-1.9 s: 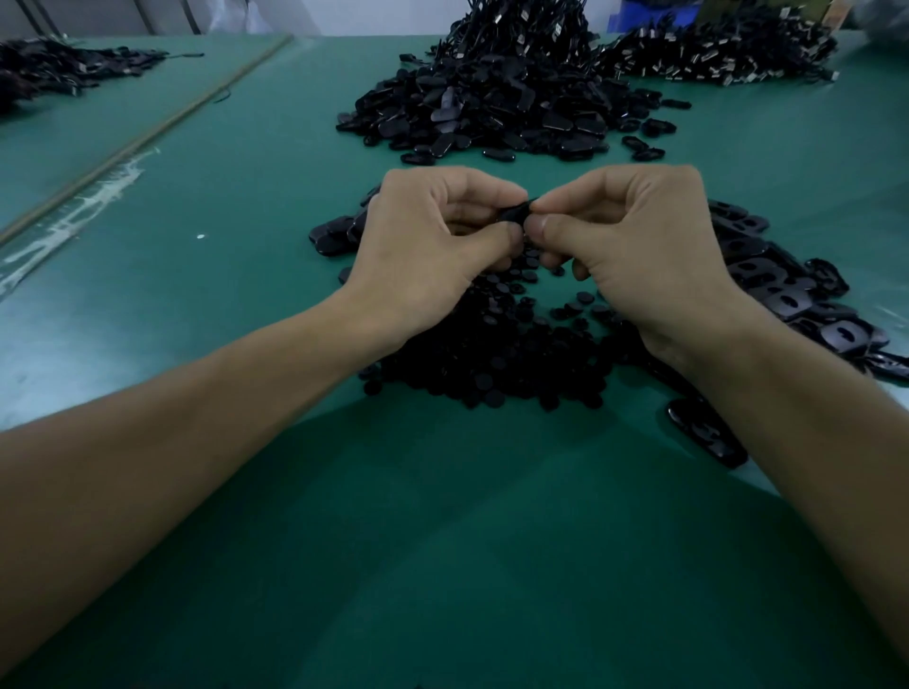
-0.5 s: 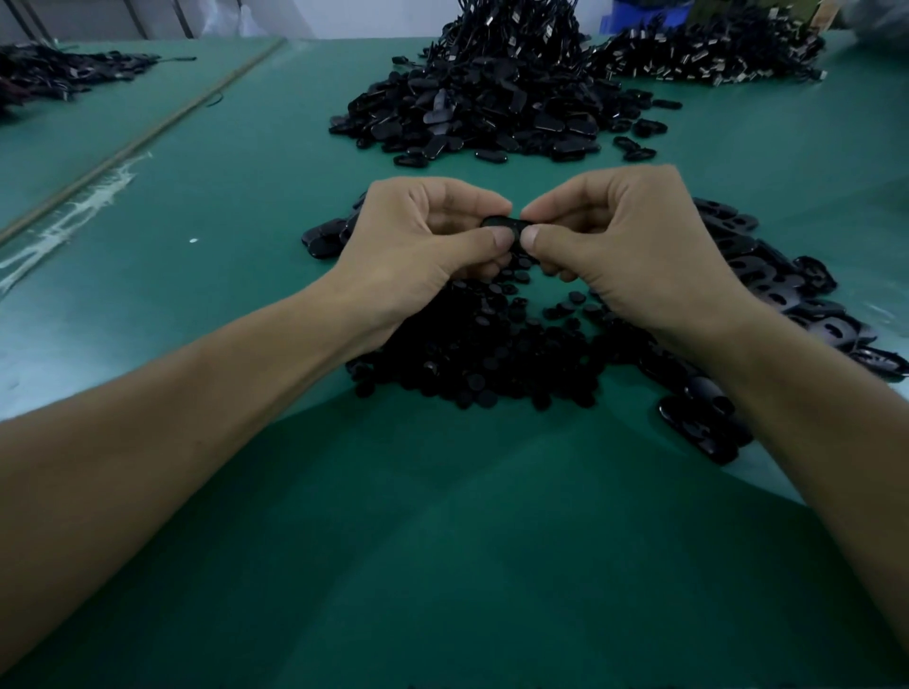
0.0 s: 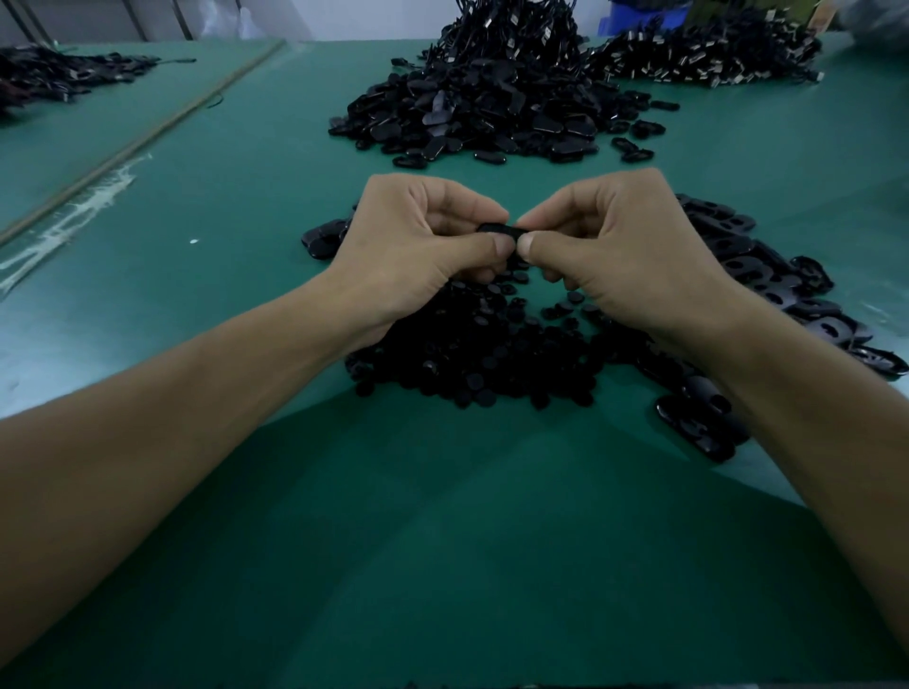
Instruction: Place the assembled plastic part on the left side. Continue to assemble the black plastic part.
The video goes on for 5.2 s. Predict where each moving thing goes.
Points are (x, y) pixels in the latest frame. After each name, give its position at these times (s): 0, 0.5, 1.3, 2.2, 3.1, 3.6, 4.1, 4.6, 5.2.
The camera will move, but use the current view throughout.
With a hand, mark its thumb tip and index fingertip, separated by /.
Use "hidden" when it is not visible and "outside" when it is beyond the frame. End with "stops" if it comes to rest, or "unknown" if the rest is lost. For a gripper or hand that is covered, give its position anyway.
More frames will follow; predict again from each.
black oval plastic shell: (504, 234) (453, 199) hidden hidden hidden hidden hidden hidden hidden
black oval plastic shell: hidden hidden hidden (512, 226) (485, 189) (489, 208) (502, 216) (502, 221) (501, 224)
small round black button: hidden hidden hidden hidden hidden hidden (538, 214) (518, 221) hidden
left hand: (505, 253)/(498, 232) (444, 200)/(445, 181) (411, 186)/(412, 188) (500, 238)/(505, 209) (466, 205)/(487, 177) (476, 220)/(482, 208) (489, 225)/(493, 192) (501, 234)/(504, 207) (506, 242)/(509, 210)
right hand: (518, 238)/(516, 236) (597, 222)/(564, 210) (647, 192)/(617, 180) (528, 227)/(528, 215) (508, 295)/(510, 301) (530, 225)/(516, 206) (533, 228)/(541, 210) (522, 220)/(522, 218) (520, 225)/(514, 218)

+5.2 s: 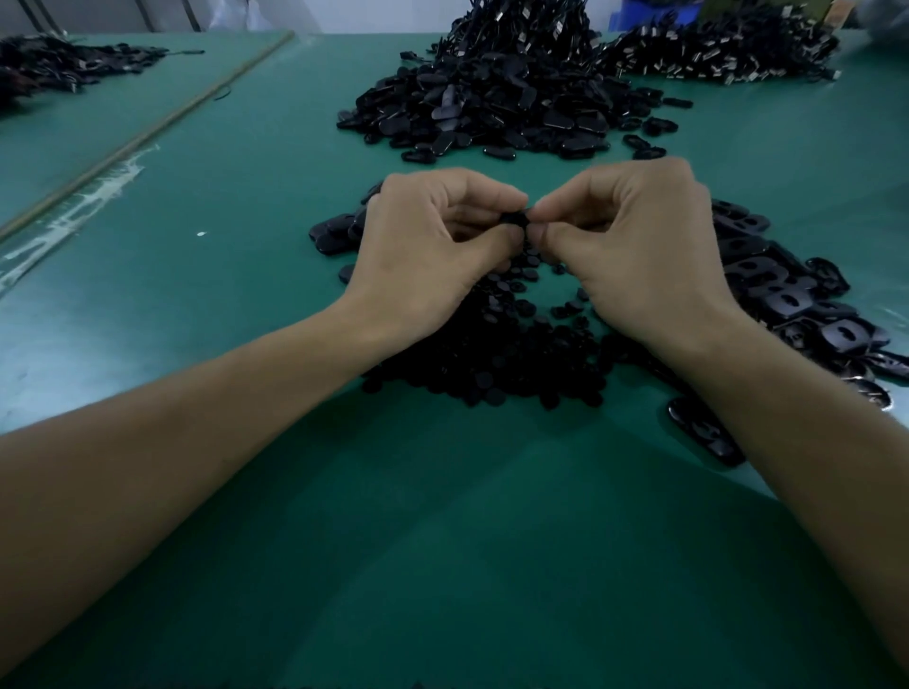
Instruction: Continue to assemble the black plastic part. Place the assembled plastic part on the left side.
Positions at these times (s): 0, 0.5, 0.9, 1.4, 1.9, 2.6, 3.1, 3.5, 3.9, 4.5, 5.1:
left hand: (517, 239)/(521, 206) (504, 224)/(506, 201) (514, 229)/(509, 195) (516, 240)/(514, 211) (514, 240)/(506, 217) (425, 200)/(416, 190) (423, 193)/(430, 191) (456, 208)/(459, 206) (457, 212)/(461, 210) (458, 212)/(463, 212) (516, 236)/(510, 215)
right hand: (532, 222)/(526, 214) (520, 222)/(505, 199) (530, 223)/(529, 209) (533, 232)/(534, 222) (531, 230)/(526, 221) (605, 237)/(597, 232) (612, 261)/(594, 266) (590, 244)/(572, 246) (585, 288)/(613, 286) (608, 266)/(632, 289) (551, 223)/(547, 201)

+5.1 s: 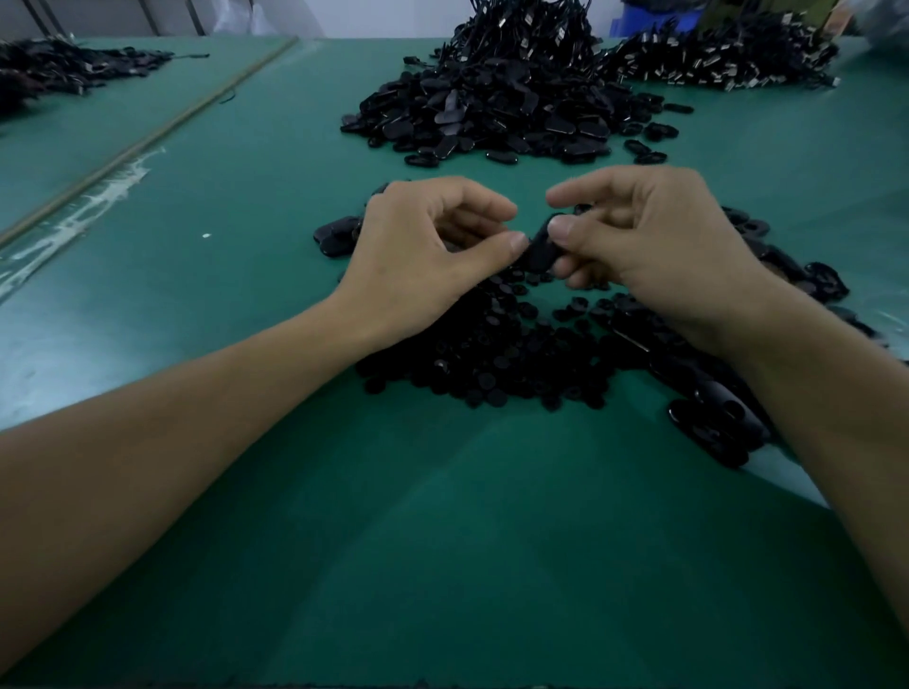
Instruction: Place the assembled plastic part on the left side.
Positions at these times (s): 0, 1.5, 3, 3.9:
black oval plastic shell: (544, 244) (499, 218) (511, 222) (501, 228)
left hand: (519, 240)/(512, 219) (489, 221)/(490, 203) (513, 237)/(510, 211) (500, 238)/(505, 215)
right hand: (553, 227)/(549, 205) (563, 224)/(554, 236) (536, 213)/(526, 212) (529, 223)/(516, 219)

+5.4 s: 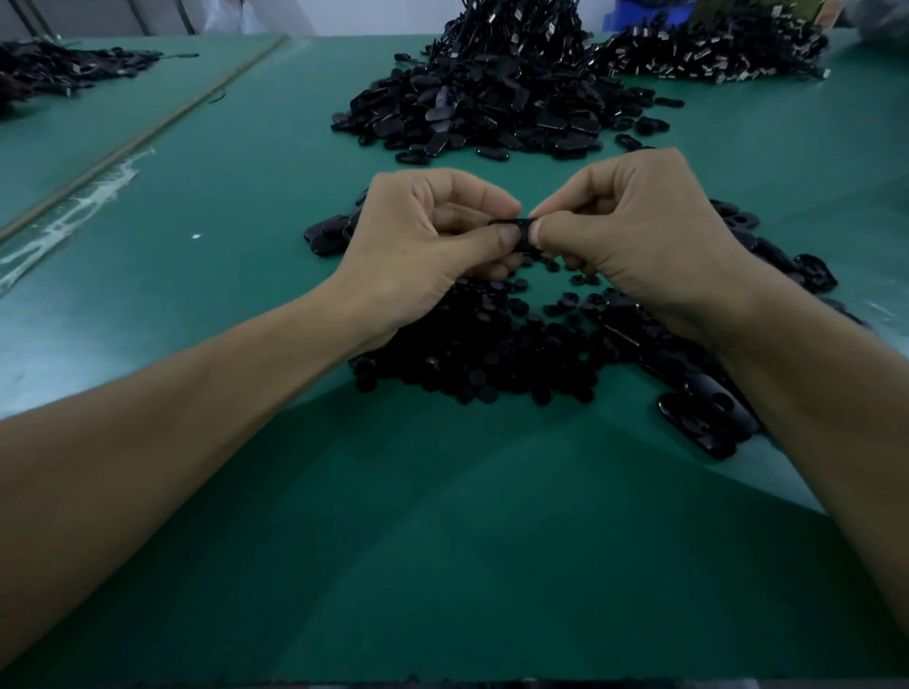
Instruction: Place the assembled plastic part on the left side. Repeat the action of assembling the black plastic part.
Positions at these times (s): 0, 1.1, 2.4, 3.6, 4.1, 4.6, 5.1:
black oval plastic shell: (517, 233) (511, 230) (512, 220) (484, 207) (485, 207) (492, 213) (504, 223)
left hand: (509, 245)/(510, 223) (501, 238)/(497, 214) (500, 184)/(502, 217) (467, 211)/(474, 191) (466, 209)/(473, 192) (475, 212)/(482, 195) (491, 226)/(500, 202)
right hand: (531, 229)/(534, 237) (529, 222)/(520, 222) (509, 230)/(531, 220) (503, 291)/(511, 294) (510, 285)/(528, 288) (527, 250)/(520, 234) (535, 235)/(536, 224)

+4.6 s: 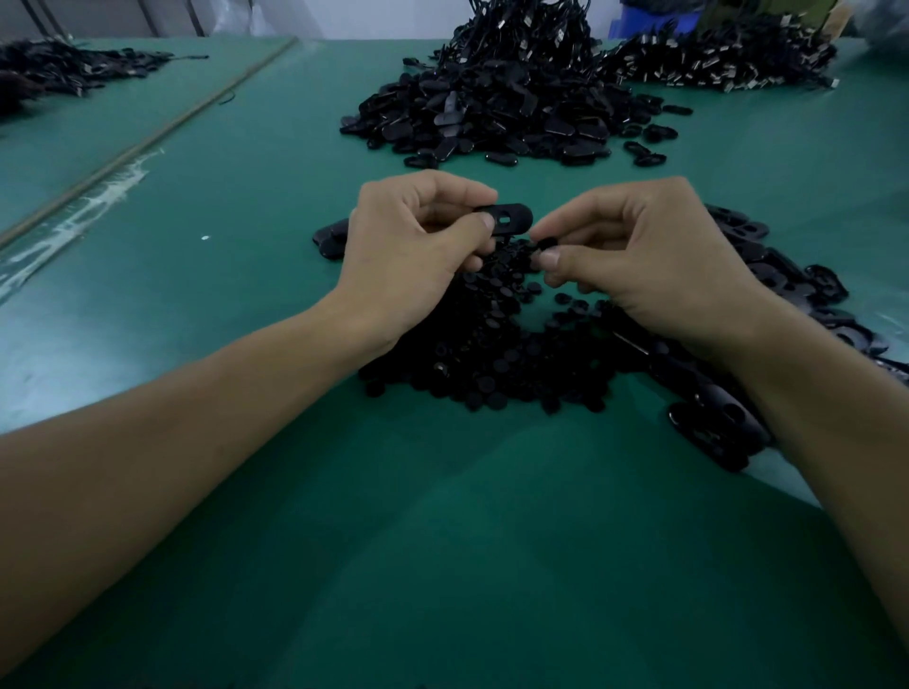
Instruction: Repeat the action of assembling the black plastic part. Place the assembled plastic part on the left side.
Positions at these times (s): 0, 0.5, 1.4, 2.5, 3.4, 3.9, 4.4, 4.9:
black oval plastic shell: (503, 219) (515, 229) (513, 233) (509, 235) (519, 242) (458, 193) (428, 205) hidden
small round black button: (547, 244) (546, 232) (529, 229) hidden hidden hidden hidden hidden
left hand: (486, 218)/(494, 201) (502, 232)/(511, 208) (513, 241)/(525, 211) (519, 247)/(527, 200) (522, 259)/(517, 229) (457, 198)/(457, 170) (437, 202)/(420, 172) (478, 205)/(487, 200)
right hand: (538, 256)/(531, 240) (545, 242)/(548, 231) (533, 229)/(528, 223) (530, 229)/(526, 209) (532, 246)/(541, 241) (620, 242)/(590, 244) (589, 294)/(604, 278) (574, 249)/(577, 232)

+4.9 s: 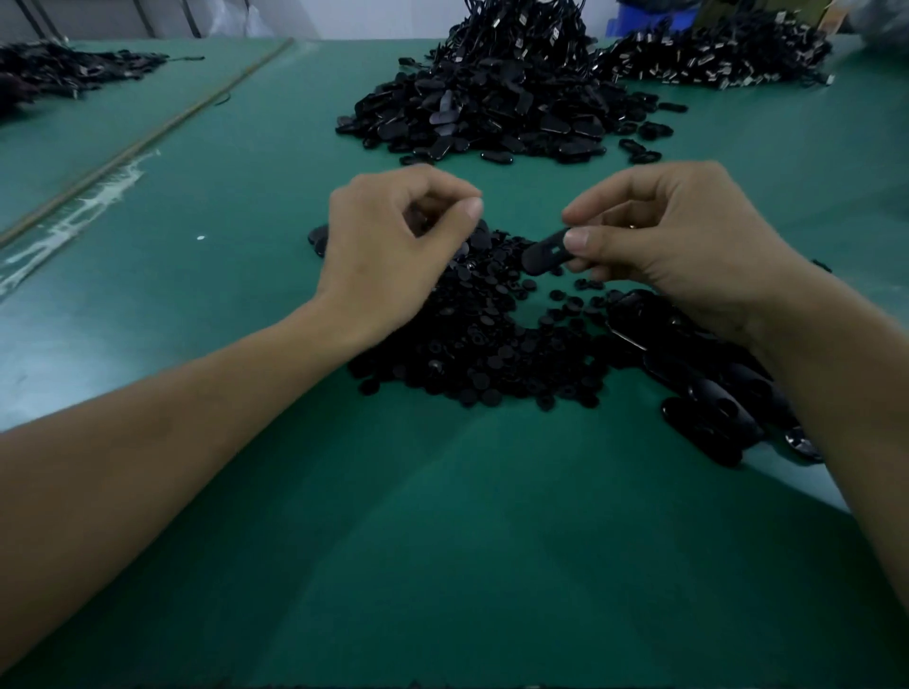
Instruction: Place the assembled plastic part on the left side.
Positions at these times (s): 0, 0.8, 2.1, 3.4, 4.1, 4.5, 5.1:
black oval plastic shell: (552, 250) (491, 214) (495, 223) (500, 219) (509, 220) (508, 218) (489, 235)
small round black button: hidden hidden (536, 235) (542, 214) (532, 213) hidden hidden
left hand: (472, 202)/(480, 197) (475, 218)/(483, 199) (482, 221)/(490, 205) (485, 220)/(494, 201) (499, 227)/(507, 200) (505, 231)/(511, 199) (490, 241)/(498, 220)
right hand: (567, 246)/(570, 228) (525, 285)/(526, 277) (539, 238)/(525, 225) (541, 220)/(529, 201) (529, 220)/(528, 200) (524, 219)/(550, 211) (514, 236)/(508, 236)

